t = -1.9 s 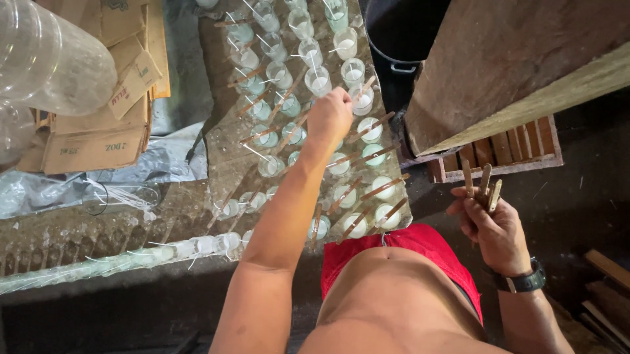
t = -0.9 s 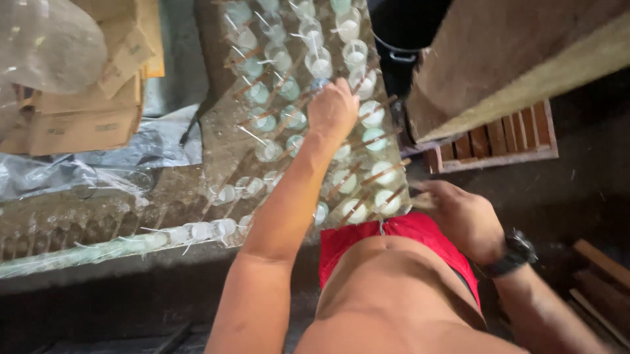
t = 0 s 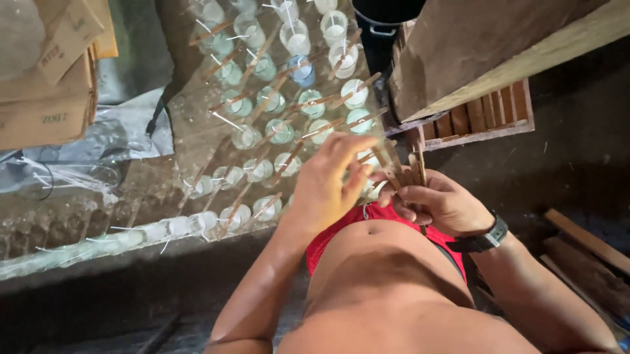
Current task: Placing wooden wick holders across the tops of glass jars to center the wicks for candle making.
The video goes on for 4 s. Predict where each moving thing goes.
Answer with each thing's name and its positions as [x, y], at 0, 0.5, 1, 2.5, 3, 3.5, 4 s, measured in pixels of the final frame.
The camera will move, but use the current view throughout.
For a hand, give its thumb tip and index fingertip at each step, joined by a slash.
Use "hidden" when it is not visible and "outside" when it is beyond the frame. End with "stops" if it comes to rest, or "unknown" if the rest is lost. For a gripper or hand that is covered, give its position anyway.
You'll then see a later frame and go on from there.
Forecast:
bunch of wooden sticks: [415, 167] [421, 178] [378, 164] [452, 224] [444, 220] stops
wooden wick holder stick: [387, 165] [379, 178] [274, 200] [219, 33] [223, 30] stops
left hand: [365, 167]/[376, 145] [357, 179]/[358, 175] [246, 219]/[254, 214] [197, 44]/[190, 38] [202, 41]/[193, 29] [201, 38]/[195, 31] [201, 35]/[193, 29]
right hand: [399, 192]/[378, 181] [396, 195]/[383, 182] [364, 179]/[349, 170] [440, 219]/[434, 206] [430, 216]/[425, 202] [434, 219]/[427, 205] [430, 216]/[425, 204]

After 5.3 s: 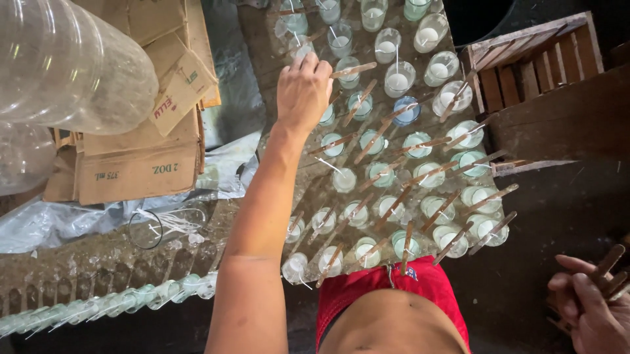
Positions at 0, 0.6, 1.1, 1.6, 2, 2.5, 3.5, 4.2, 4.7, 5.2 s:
bunch of wooden sticks: [606, 279] [613, 283] [612, 281] [596, 265] [523, 260] [629, 261] [514, 251] [468, 259] [465, 254] [465, 254]
wooden wick holder stick: hidden hidden hidden hidden [500, 251] [595, 257] [461, 237] [417, 245] [422, 246] [425, 241]
left hand: [330, 79]/[324, 75] [338, 76]/[331, 75] [335, 70]/[331, 83] [347, 73]/[334, 71] [504, 266]/[521, 252] [538, 244]/[561, 231] [462, 251]/[455, 245] [399, 259]/[399, 255] [397, 261]/[401, 257] [402, 255]/[404, 246]
right hand: [580, 275]/[564, 257] [582, 277]/[568, 260] [584, 276]/[565, 260] [570, 266]/[559, 252] [500, 262]/[491, 277] [606, 262]/[577, 254] [463, 238]/[452, 227] [426, 245]/[416, 239] [422, 242]/[418, 236] [423, 239]/[423, 239]

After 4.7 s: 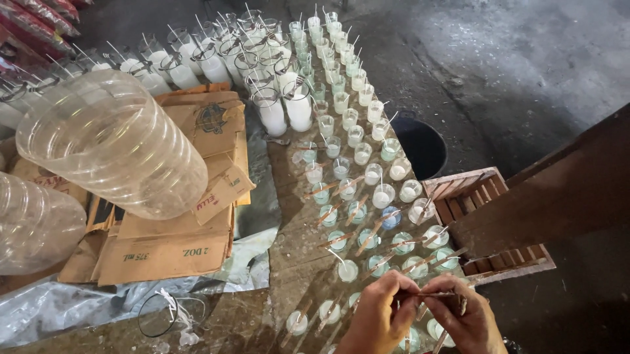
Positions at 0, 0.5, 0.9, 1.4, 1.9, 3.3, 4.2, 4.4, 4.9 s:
bunch of wooden sticks: [461, 305] [460, 302] [460, 302] [467, 295] [470, 295] stops
wooden wick holder stick: [429, 294] [431, 290] [434, 288] [440, 279] [443, 281] stops
left hand: [416, 300]/[419, 295] [417, 298]/[418, 290] [420, 294]/[422, 288] [422, 287]/[427, 282] [424, 286]/[428, 283] [442, 290]/[434, 288] [440, 291]/[435, 284] [440, 292]/[435, 286] [433, 288]/[433, 285]
right hand: [427, 298]/[423, 294] [428, 294]/[428, 294] [431, 294]/[432, 291] [440, 284]/[433, 282] [442, 285]/[436, 282] stops

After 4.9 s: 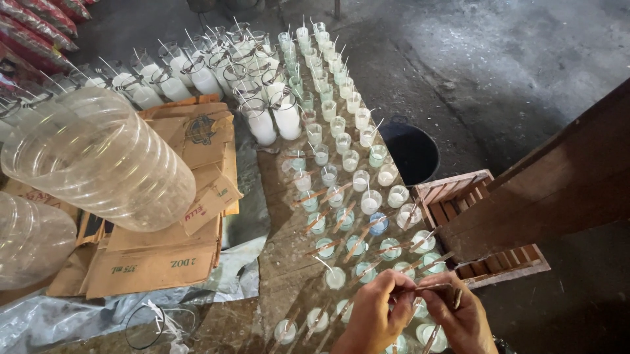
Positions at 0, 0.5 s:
bunch of wooden sticks: [454, 301] [477, 277]
wooden wick holder stick: [426, 287] [423, 271]
left hand: [412, 293]/[413, 290] [409, 279]/[413, 274]
right hand: [427, 291]/[420, 290] [447, 273]/[433, 273]

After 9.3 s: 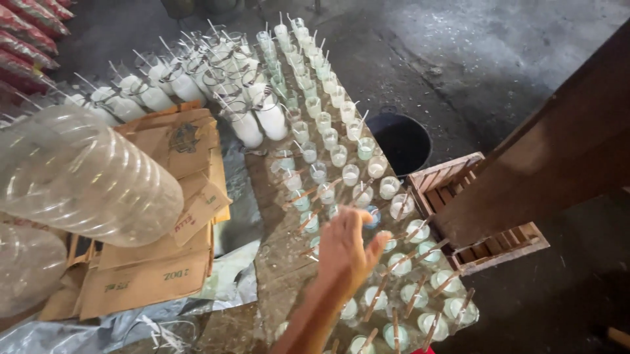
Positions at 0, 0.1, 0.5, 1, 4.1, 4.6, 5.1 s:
bunch of wooden sticks: hidden hidden hidden [444, 297] hidden hidden [484, 248]
wooden wick holder stick: hidden hidden [404, 328] [392, 296] [396, 180] [397, 179] [412, 172]
left hand: [386, 235]/[368, 222] [387, 256]/[375, 242] [401, 321]/[396, 317] [368, 294]/[372, 295] [389, 194]/[383, 189] [391, 189]/[385, 190] [460, 254]/[455, 223]

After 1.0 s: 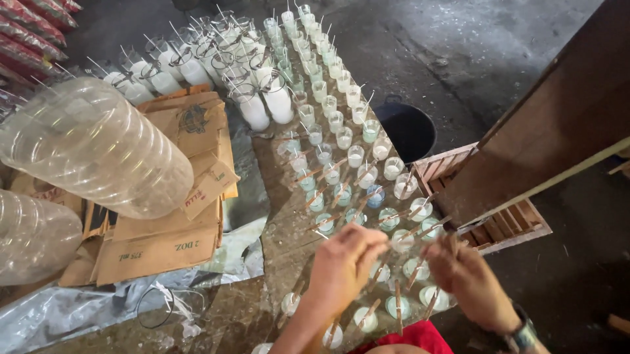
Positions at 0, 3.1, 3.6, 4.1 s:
bunch of wooden sticks: [450, 250] hidden hidden [489, 200]
wooden wick holder stick: [402, 242] [403, 156] [404, 155] [422, 127]
left hand: [379, 243]/[383, 242] [396, 169]/[391, 164] [398, 164]/[392, 166] [467, 197]/[463, 173]

